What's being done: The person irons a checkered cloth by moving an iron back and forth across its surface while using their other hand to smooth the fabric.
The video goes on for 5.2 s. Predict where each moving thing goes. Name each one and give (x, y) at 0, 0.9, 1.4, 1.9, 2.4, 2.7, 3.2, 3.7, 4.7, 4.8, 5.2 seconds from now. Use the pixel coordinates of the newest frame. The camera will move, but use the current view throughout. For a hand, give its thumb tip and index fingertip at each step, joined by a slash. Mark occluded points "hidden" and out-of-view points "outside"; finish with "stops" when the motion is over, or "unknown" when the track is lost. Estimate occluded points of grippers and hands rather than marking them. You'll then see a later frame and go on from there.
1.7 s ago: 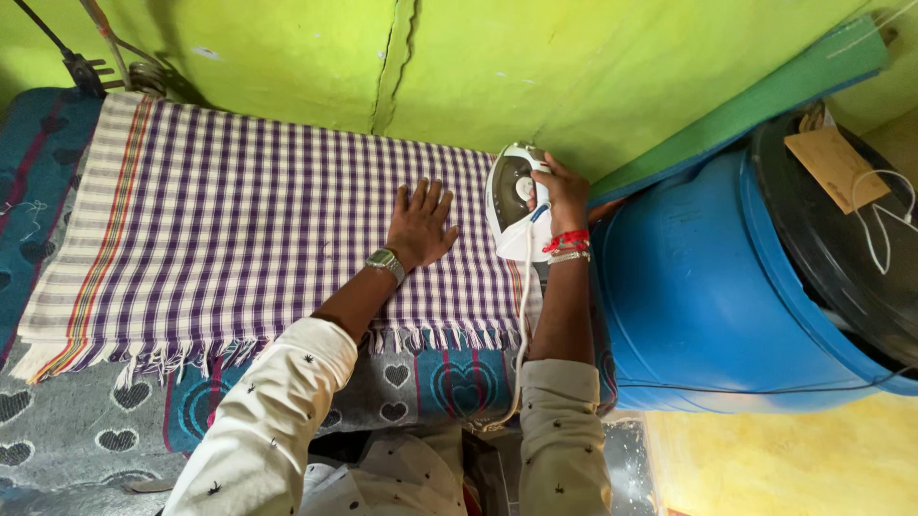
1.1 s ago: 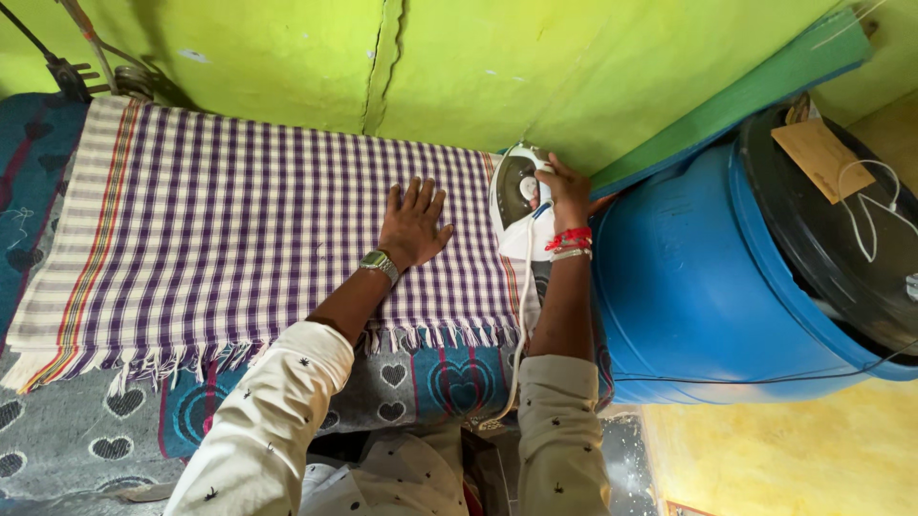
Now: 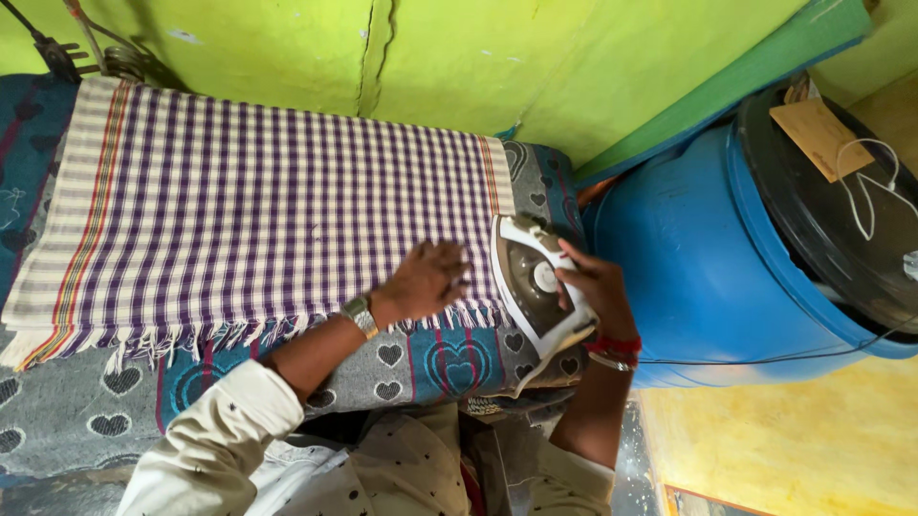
white and grey steam iron: (539, 282) (472, 173) (452, 203) (433, 235) (414, 182) (400, 229) (384, 222) (360, 165) (280, 233) (267, 211) (245, 189)
left hand: (468, 294)/(467, 267) (405, 203)/(375, 166) (383, 199)/(370, 169) (360, 191)/(356, 166) (349, 185)/(341, 156) (341, 183)/(338, 153) (319, 176)/(311, 146) (256, 177)/(233, 140) (162, 200)/(109, 156) (163, 201)/(108, 158) (147, 198)/(93, 157)
right hand: (560, 274)/(561, 244) (482, 144)/(489, 123) (464, 178)/(469, 155) (441, 215)/(446, 184) (420, 150)/(427, 126) (408, 208)/(411, 178) (385, 196)/(386, 169) (354, 128)/(359, 98) (277, 211)/(271, 176) (259, 187)/(258, 150) (236, 158)/(234, 138)

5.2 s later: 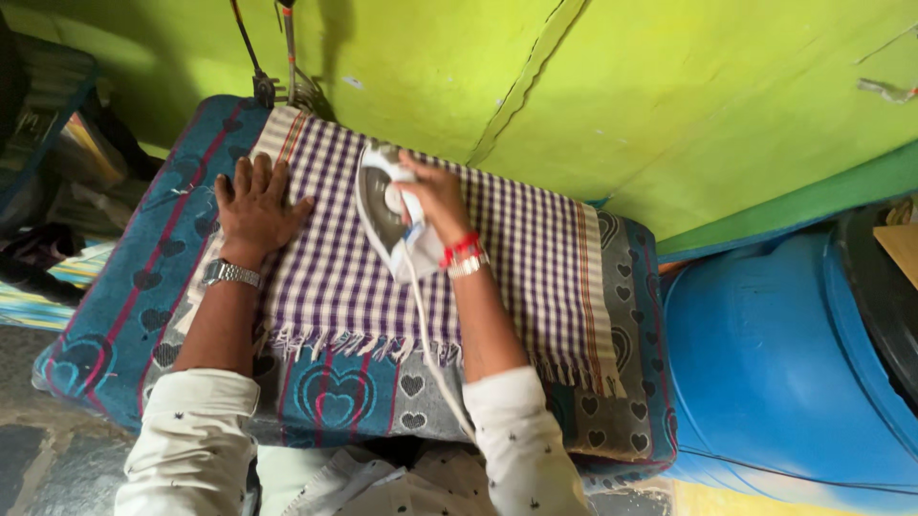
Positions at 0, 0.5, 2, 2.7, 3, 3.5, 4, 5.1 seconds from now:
white and grey steam iron: (394, 209) (369, 178) (300, 170) (292, 179) (297, 211) (310, 223) (322, 230) (271, 292)
left hand: (310, 200)/(279, 159) (305, 196)/(273, 157) (243, 181)/(233, 177) (216, 236)/(207, 229) (210, 240)/(205, 232) (221, 258)/(199, 240) (217, 254)/(196, 264) (190, 283)/(167, 262)
right hand: (398, 183)/(397, 166) (364, 147)/(372, 118) (293, 137)/(294, 107) (279, 147)/(279, 113) (291, 185)/(290, 151) (310, 199)/(294, 166) (333, 206)/(307, 178) (271, 275)/(254, 235)

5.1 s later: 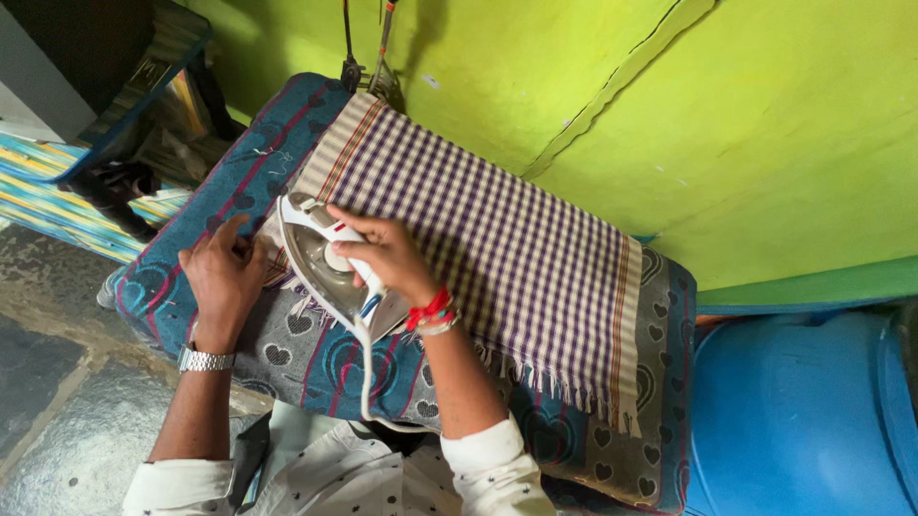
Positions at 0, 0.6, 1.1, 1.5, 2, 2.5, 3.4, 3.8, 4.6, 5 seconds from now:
white and grey steam iron: (334, 265) (322, 277) (306, 282) (307, 269) (379, 257) (437, 256) (513, 332) (534, 328) (581, 361) (597, 355)
left hand: (261, 242)/(245, 218) (249, 246)/(237, 228) (237, 250)/(228, 229) (235, 262)/(238, 222) (297, 259)/(292, 231) (373, 244)/(374, 212) (427, 279)/(428, 246) (466, 301)/(466, 261) (532, 324)/(532, 282) (534, 334)/(536, 288)
right hand: (338, 249)/(331, 210) (317, 263)/(310, 221) (302, 275)/(294, 233) (299, 250)/(292, 214) (379, 236)/(379, 202) (443, 231)/(447, 201) (529, 319)/(531, 287) (549, 316)/(553, 285) (604, 351)/(612, 322) (620, 348)/(628, 321)

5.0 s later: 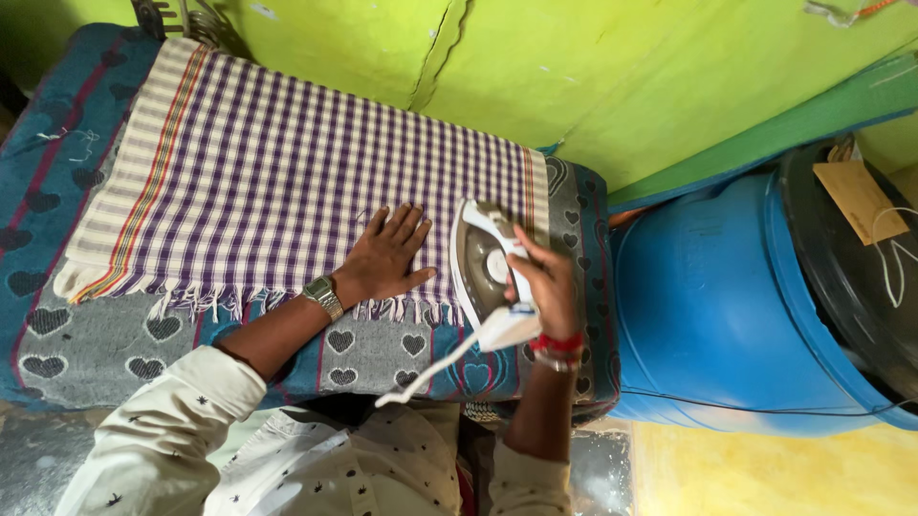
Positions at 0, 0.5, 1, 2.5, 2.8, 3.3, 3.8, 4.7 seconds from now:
white and grey steam iron: (493, 274) (517, 260) (535, 278) (558, 287) (549, 274) (525, 241) (512, 203) (508, 198)
left hand: (431, 270)/(425, 220) (436, 286)/(444, 243) (481, 268)/(486, 233) (511, 218)/(516, 191) (488, 206)/(500, 190) (460, 182)/(459, 147) (455, 182)/(457, 152) (449, 173)/(449, 148)
right hand: (513, 261)/(518, 231) (536, 238)/(546, 212) (557, 262)/(569, 238) (582, 280)/(589, 254) (570, 264)/(570, 236) (544, 224)/(541, 197) (526, 177)/(531, 153) (524, 176)/(527, 152)

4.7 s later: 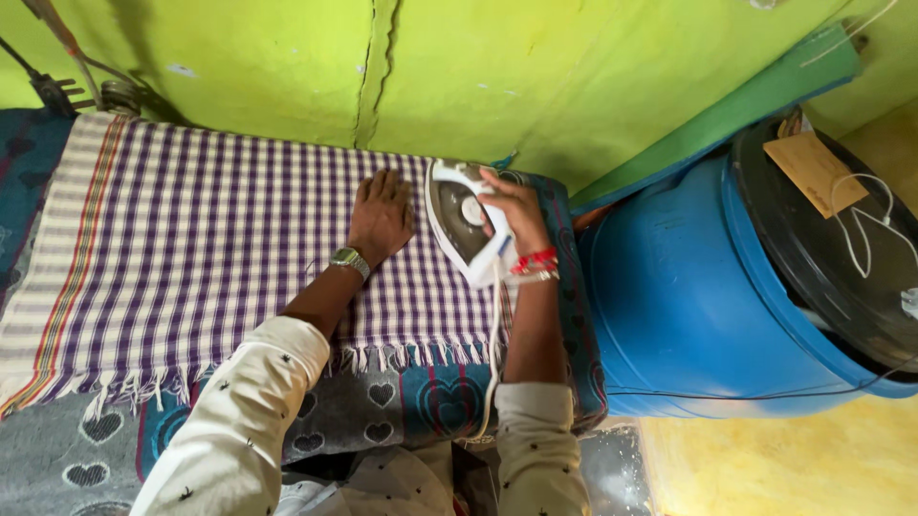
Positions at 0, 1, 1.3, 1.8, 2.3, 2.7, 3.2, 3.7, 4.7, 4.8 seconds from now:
white and grey steam iron: (470, 221) (466, 222) (492, 201) (515, 213) (525, 211) (522, 239) (518, 244) (528, 257) (539, 302) (542, 295)
left hand: (409, 204)/(404, 178) (418, 212)/(415, 186) (451, 232)/(438, 194) (459, 198)/(445, 162) (470, 219)/(461, 181) (476, 230)/(465, 193) (479, 272)/(466, 235) (486, 310)/(473, 263) (474, 305)/(473, 268) (472, 308)/(468, 267)
right hand: (482, 197)/(481, 171) (476, 199)/(477, 173) (504, 172)/(507, 151) (531, 187)/(536, 168) (540, 183)/(544, 164) (541, 217)/(543, 195) (536, 222)/(538, 199) (550, 234)/(550, 213) (561, 289)/(562, 263) (561, 279)/(562, 252)

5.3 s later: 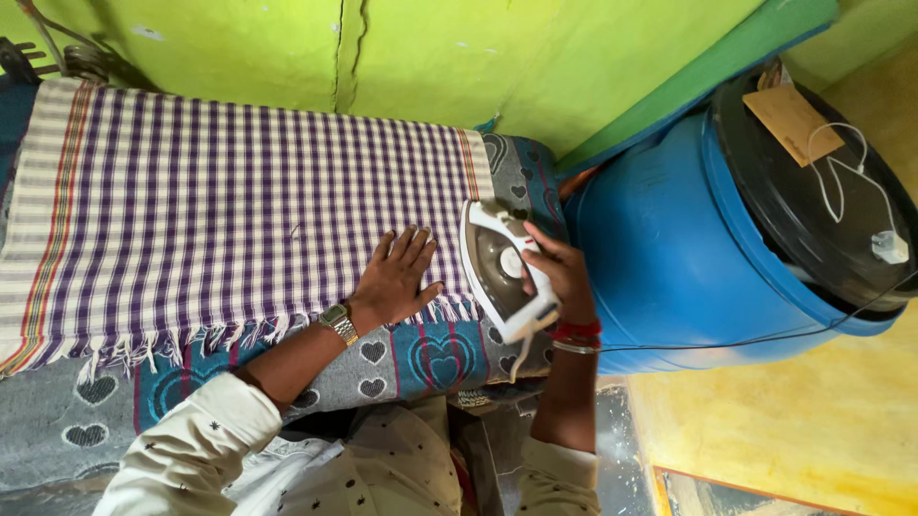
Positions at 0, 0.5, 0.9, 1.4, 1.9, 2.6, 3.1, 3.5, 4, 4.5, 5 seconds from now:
white and grey steam iron: (506, 269) (482, 261) (475, 256) (446, 264) (395, 228) (365, 256) (322, 241) (302, 264) (256, 292) (217, 313) (166, 310)
left hand: (441, 285)/(432, 241) (419, 259)/(413, 240) (395, 267)/(383, 226) (348, 275)/(334, 230) (319, 241)/(312, 206) (281, 259)/(264, 220) (249, 274)/(221, 231) (196, 280)/(148, 235) (117, 289)/(45, 249) (64, 308)/(2, 288) (6, 332)/outside
right hand: (526, 257)/(526, 228) (498, 252)/(496, 216) (496, 250)/(479, 211) (471, 255)/(448, 219) (398, 208)/(396, 172) (371, 238)/(365, 199) (323, 218)/(317, 179) (303, 242)/(297, 203) (255, 275)/(236, 233) (219, 289)/(189, 253) (162, 292)/(132, 252)

